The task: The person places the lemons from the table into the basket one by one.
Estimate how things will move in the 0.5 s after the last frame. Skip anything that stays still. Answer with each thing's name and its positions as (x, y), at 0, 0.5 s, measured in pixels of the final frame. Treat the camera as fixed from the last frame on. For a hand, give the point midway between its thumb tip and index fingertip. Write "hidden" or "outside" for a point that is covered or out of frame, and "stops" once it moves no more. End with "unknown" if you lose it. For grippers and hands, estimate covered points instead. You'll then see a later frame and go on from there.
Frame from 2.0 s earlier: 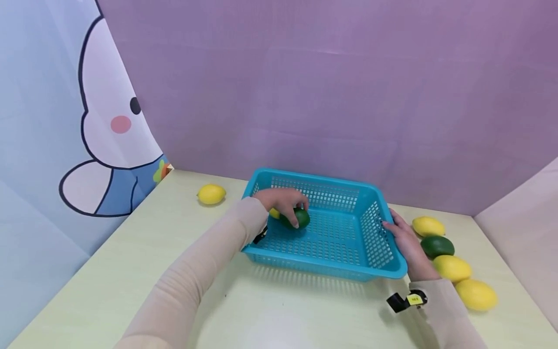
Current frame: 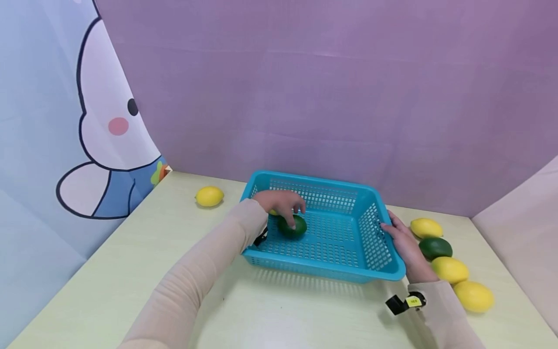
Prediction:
left hand: (299, 221) (296, 210)

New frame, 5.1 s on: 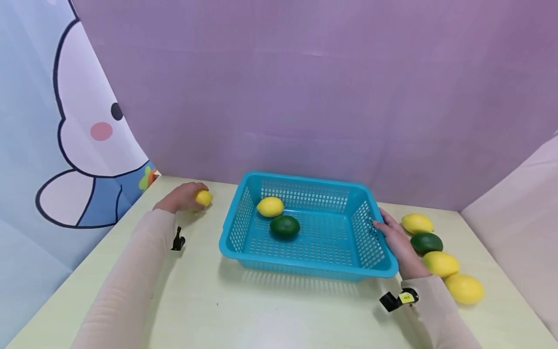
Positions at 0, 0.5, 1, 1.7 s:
yellow lemon: (201, 198) (201, 195) (207, 189) (212, 179)
left hand: (205, 200) (204, 197) (211, 192) (216, 184)

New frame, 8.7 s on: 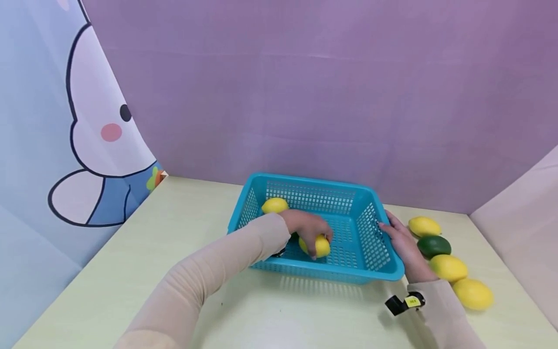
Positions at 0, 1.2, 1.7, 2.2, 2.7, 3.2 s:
left hand: (320, 253) (319, 251) (322, 249) (323, 244) (318, 232) (305, 216)

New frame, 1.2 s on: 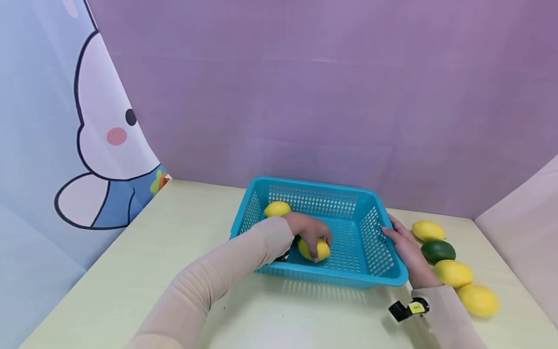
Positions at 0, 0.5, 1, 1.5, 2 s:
left hand: (322, 255) (325, 252) (326, 248) (321, 236) (308, 219)

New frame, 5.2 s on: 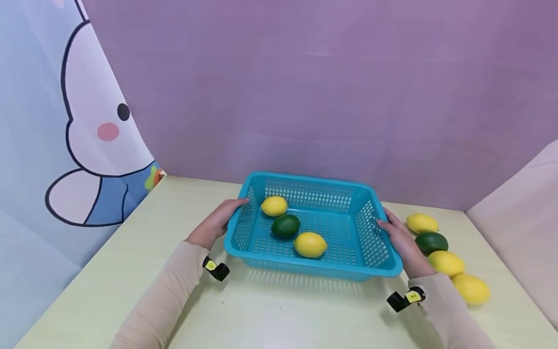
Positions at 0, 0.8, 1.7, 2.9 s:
right hand: (380, 213) (386, 209) (417, 207) (463, 219)

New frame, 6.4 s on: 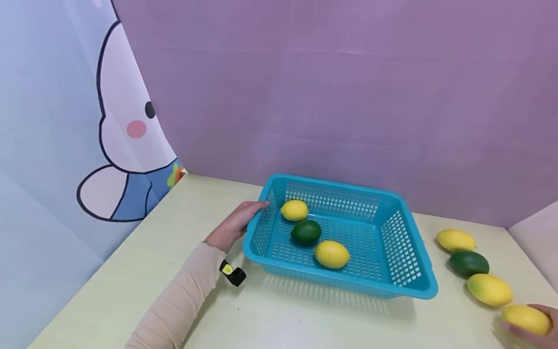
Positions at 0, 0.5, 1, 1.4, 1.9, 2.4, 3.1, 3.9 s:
yellow lemon: hidden hidden (530, 304) (508, 284) (486, 257) (462, 245) (434, 230) (389, 196)

